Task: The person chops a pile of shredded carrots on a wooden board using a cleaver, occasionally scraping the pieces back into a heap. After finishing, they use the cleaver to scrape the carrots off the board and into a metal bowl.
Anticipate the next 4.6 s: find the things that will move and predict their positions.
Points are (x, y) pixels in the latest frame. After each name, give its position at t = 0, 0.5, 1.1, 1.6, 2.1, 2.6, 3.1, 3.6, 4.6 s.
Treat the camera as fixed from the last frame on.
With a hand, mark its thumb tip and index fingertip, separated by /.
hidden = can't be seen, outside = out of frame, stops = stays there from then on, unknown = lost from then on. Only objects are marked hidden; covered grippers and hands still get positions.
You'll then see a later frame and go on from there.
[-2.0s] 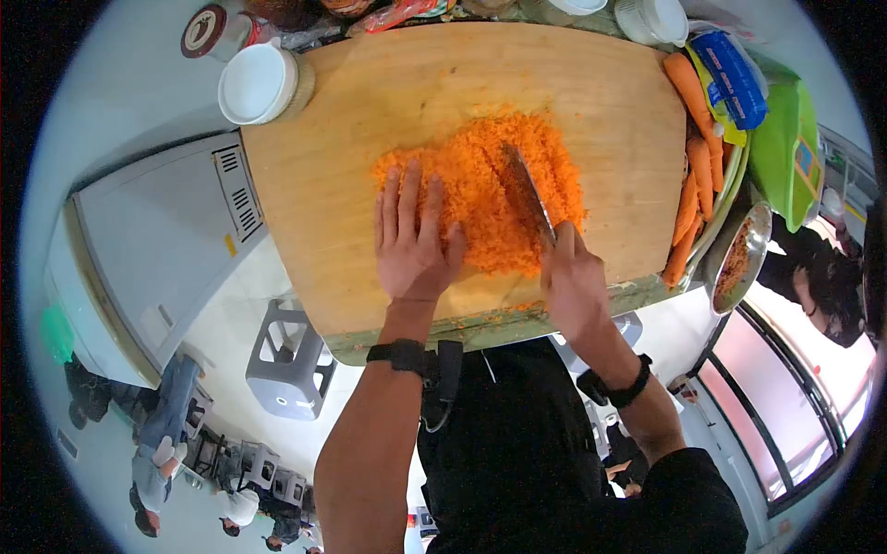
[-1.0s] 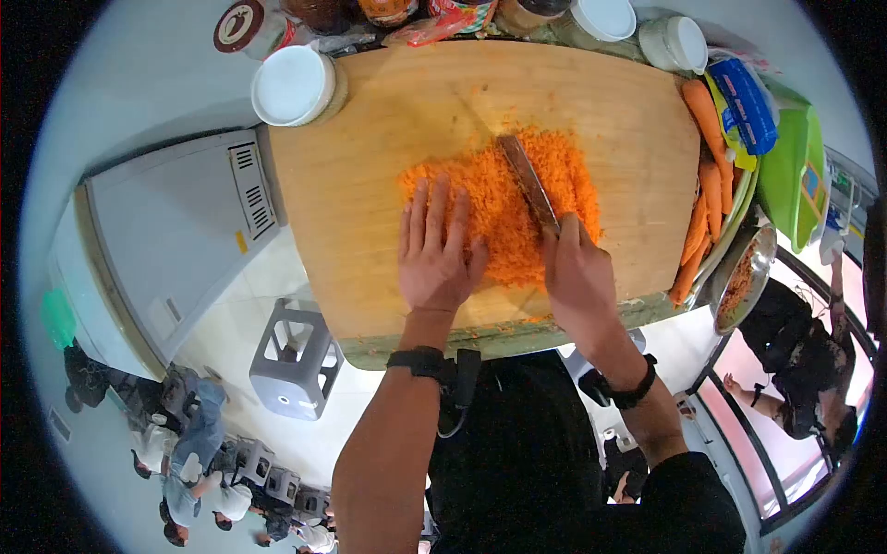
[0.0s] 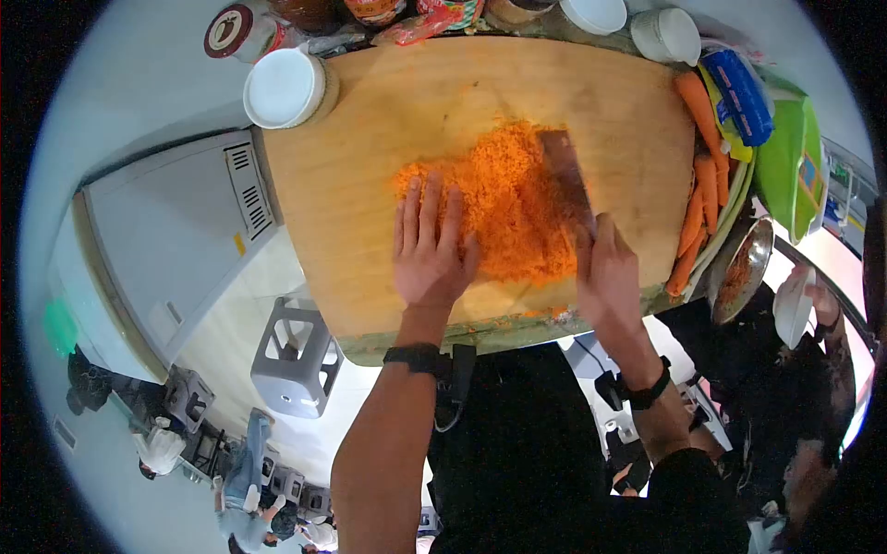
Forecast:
steel cleaver: (567, 177) (591, 174) (559, 185) (532, 196) (532, 203) (501, 215) (488, 219) (470, 225) (448, 244)
left hand: (466, 231)/(453, 188) (466, 232)/(455, 188) (467, 230)/(456, 190) (466, 230)/(455, 191) (464, 240)/(460, 194) (413, 245)/(399, 211) (409, 247)/(399, 229) (413, 251)/(397, 244) (407, 248)/(395, 251)
right hand: (581, 232)/(590, 232) (596, 236)/(604, 237) (586, 241)/(595, 238) (546, 261)/(557, 264) (545, 269)/(558, 261) (525, 274)/(535, 273) (513, 276)/(523, 266) (498, 276)/(506, 270) (482, 298)/(491, 290)

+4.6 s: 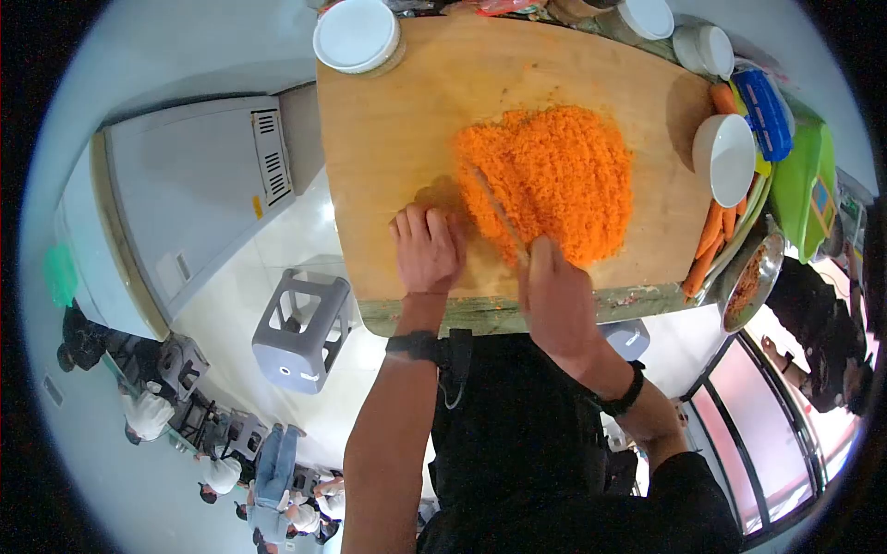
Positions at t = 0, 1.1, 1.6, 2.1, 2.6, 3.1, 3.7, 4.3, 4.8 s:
steel cleaver: (498, 211) (579, 183) (586, 196) (605, 192) (618, 184) (607, 179) (642, 189) (605, 179) (643, 160)
pile of chopped carrots: (552, 181) (552, 181) (552, 181) (552, 181) (552, 181) (552, 181) (540, 188) (535, 189) (527, 193)
left hand: (449, 214)/(438, 215) (457, 215)/(452, 179) stops
right hand: (525, 267)/(536, 259) (583, 231)/(594, 228) (589, 244)/(598, 248) (608, 240)/(615, 238) (624, 225)/(627, 226) (616, 224)/(620, 226) (638, 217)/(643, 222) (620, 225)/(620, 215) (644, 209)/(646, 192)

